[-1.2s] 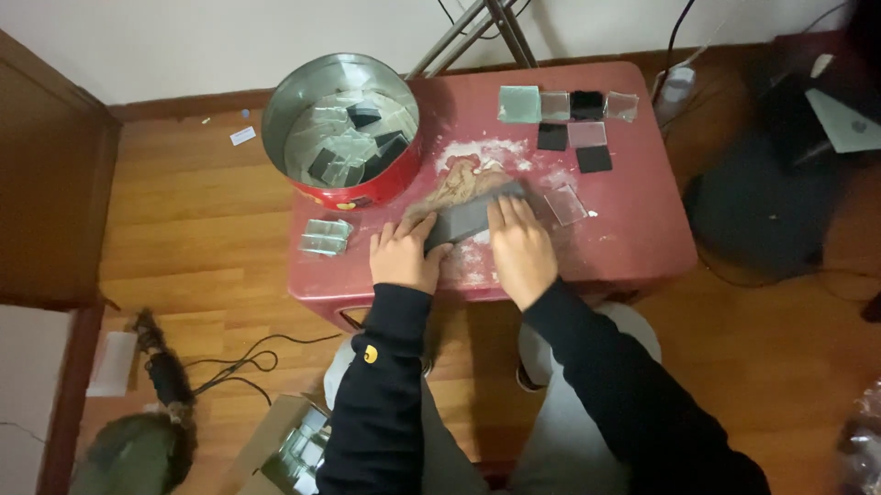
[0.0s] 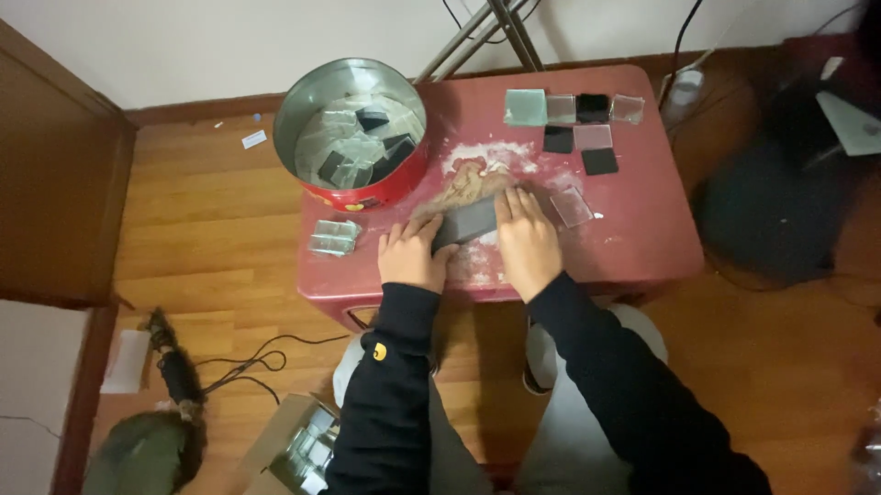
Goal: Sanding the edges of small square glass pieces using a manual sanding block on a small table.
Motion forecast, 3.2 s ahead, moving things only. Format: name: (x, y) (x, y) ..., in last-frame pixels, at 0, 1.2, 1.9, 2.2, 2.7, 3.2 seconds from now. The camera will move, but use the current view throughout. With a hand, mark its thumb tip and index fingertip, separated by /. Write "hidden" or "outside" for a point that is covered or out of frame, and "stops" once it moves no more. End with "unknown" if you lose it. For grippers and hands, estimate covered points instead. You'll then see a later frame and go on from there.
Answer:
small clear square glass piece: (515, 199) (512, 202) (521, 210) stops
right hand: (504, 211)/(499, 192) (507, 237)/(496, 202) (511, 226)/(502, 206) (512, 220)/(504, 204) (516, 227)/(510, 212) (515, 228)/(509, 211)

